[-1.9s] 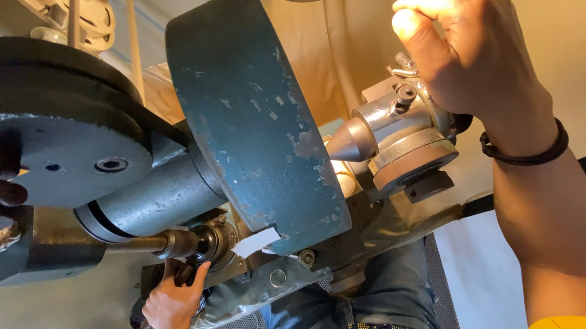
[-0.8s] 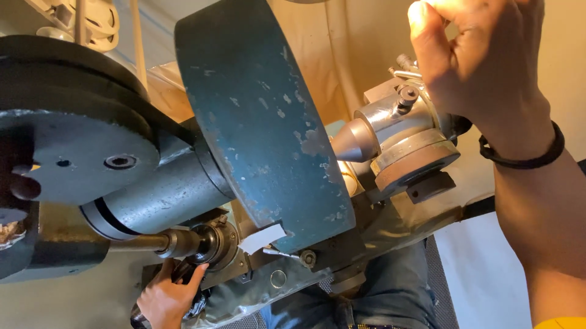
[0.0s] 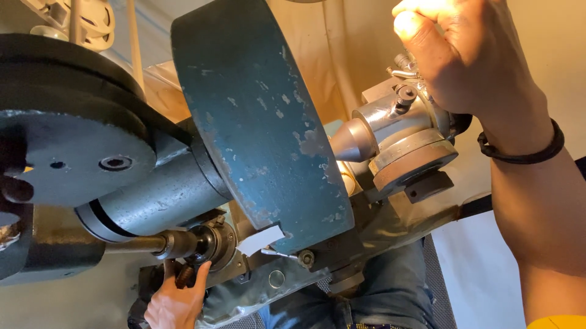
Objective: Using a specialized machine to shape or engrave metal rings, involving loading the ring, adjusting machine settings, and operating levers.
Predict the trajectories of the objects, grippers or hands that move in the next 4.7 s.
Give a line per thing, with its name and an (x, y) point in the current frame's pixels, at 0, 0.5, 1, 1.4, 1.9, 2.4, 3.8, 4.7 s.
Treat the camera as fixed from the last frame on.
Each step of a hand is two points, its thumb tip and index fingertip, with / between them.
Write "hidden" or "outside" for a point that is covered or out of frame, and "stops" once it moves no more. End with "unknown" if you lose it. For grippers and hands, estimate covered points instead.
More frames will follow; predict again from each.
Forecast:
left hand: (207, 262)/(181, 281) (203, 266)/(176, 263) (207, 263)/(177, 270) (203, 265)/(173, 264) (208, 264)/(174, 268) (204, 265)/(177, 282) stops

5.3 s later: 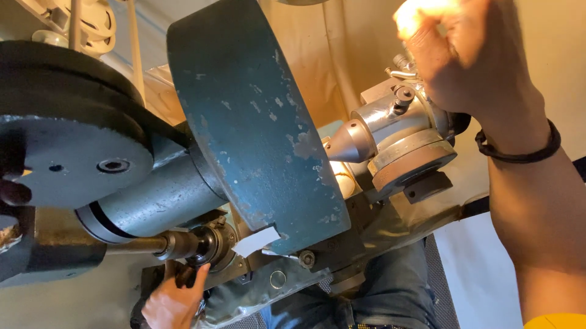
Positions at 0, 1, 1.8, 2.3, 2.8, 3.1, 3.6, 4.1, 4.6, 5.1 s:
left hand: (206, 265)/(179, 279) (204, 267)/(176, 266) (205, 266)/(177, 279) (202, 267)/(178, 269) (208, 265)/(179, 273) (205, 266)/(178, 273) (208, 265)/(186, 288) (206, 265)/(174, 262) (211, 265)/(175, 264) (212, 264)/(173, 266)
right hand: (417, 24)/(450, 54) (423, 22)/(458, 54) (419, 20)/(457, 57) (420, 25)/(424, 44) (416, 23)/(442, 50) (421, 25)/(444, 58) (420, 26)/(456, 50) (421, 26)/(445, 56) (418, 21)/(455, 48) (419, 24)/(455, 50)

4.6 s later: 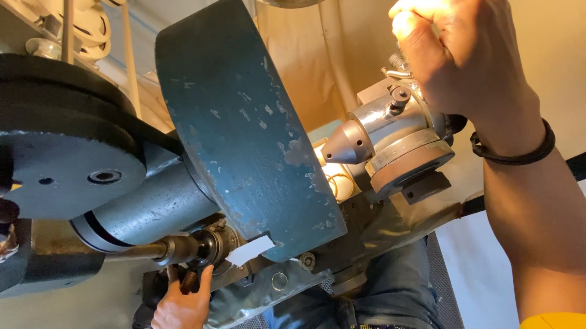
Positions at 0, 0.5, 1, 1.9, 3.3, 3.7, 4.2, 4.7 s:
knurled steel feed lever: (189, 281) (192, 281) (184, 280) (195, 282) (144, 293) stops
knurled chuck knob with yellow cap: (456, 122) (456, 122) (456, 122) (456, 122) (455, 90) (462, 83) (461, 87) (456, 93)
left hand: (210, 268)/(174, 268) (212, 267)/(172, 270) (206, 268)/(183, 287) (212, 264)/(172, 274) outside (347, 125)/(326, 98) (326, 147)/(326, 119) (314, 175)/(303, 156)
right hand: (409, 20)/(447, 47) (410, 22)/(446, 48) (410, 20)/(441, 48) (409, 19)/(443, 50) (455, 55)/(455, 82) (443, 69)/(455, 92) (499, 81)/(493, 66) (523, 42)/(418, 23)

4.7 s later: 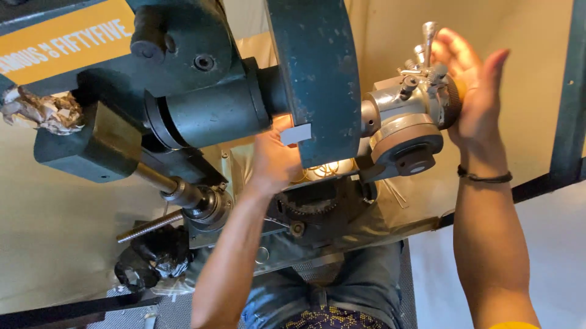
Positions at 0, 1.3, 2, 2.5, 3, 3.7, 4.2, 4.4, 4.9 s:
gold ring: hidden hidden hidden (264, 216) (263, 237) (277, 239) (278, 241) (278, 242) (283, 242)
left hand: (328, 140)/(322, 124) (276, 121)/(283, 115) (283, 121)/(289, 123) (254, 216)/(252, 203) (277, 248)/(265, 216) (277, 252)/(272, 219) (282, 253)/(270, 225) (281, 252)/(272, 228) (282, 252)/(274, 232)
right hand: (505, 57)/(434, 39) (304, 165)/(340, 187) (297, 158)/(328, 171) (270, 223)/(276, 223) (283, 253)/(285, 241) (286, 256)/(285, 250) (288, 256)/(286, 250) (288, 255)/(286, 249) (291, 253)/(291, 247)

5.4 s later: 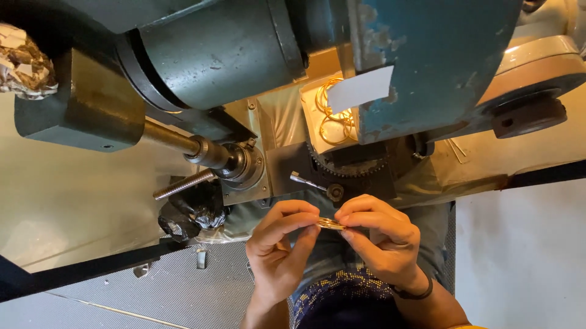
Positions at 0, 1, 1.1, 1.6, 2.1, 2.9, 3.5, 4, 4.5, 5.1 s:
gold ring: (330, 224) (326, 227) (325, 227) (268, 224) (288, 214) (303, 240) (308, 248) (309, 252) stops
gold ring: (294, 213) (294, 213) (294, 213) (294, 213) (292, 212) (304, 237) (306, 245) (306, 247) (313, 251) (311, 243)
left hand: (317, 225)/(318, 219) (327, 234)/(319, 212) (326, 237)/(318, 213) (277, 227)/(266, 210) (295, 219)/(294, 214) (311, 250)/(293, 228) (312, 254)/(300, 233) (313, 256)/(303, 235) (313, 257)/(304, 238) (321, 272)/(301, 239)
right hand: (341, 230)/(341, 224) (336, 244)/(335, 239) (335, 245)/(334, 240) (300, 274)/(294, 263) (308, 258)/(307, 253) (311, 253)/(305, 248) (316, 260)/(309, 257) (315, 261)/(312, 264) (314, 262)/(312, 266) (322, 256)/(325, 239)

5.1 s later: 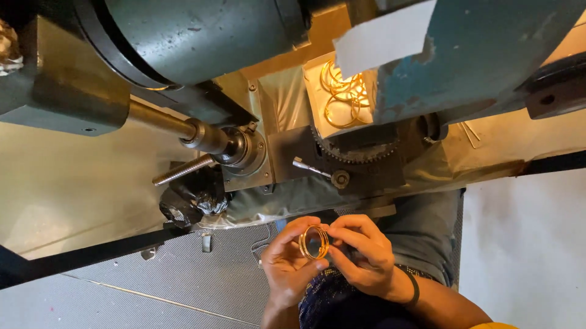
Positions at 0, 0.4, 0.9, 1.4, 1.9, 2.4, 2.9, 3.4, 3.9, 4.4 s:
gold ring: (312, 243) (311, 244) (302, 226) (292, 196) (285, 194) (287, 202) (287, 202) hidden hidden hidden
gold ring: (316, 242) (311, 244) hidden (293, 207) (299, 218) stops
gold ring: hidden hidden hidden hidden hidden hidden hidden (349, 192) (370, 216) (372, 220)
left hand: (326, 262)/(305, 228) (324, 264)/(307, 227) (317, 234)/(305, 207) (301, 201)/(289, 189) (292, 202)/(279, 195) (288, 161)/(280, 139) (299, 100)/(306, 101) (332, 176)/(339, 172) (362, 246)/(372, 185) (382, 232)/(373, 200)
right hand: (326, 245)/(330, 228) (327, 247)/(328, 230) (321, 236)/(321, 223) (321, 235)/(322, 223) (322, 234)/(321, 220) (319, 257)/(316, 246) (337, 247)/(333, 238) (370, 229)/(363, 208) (369, 224)/(369, 224) (393, 230)/(379, 207)

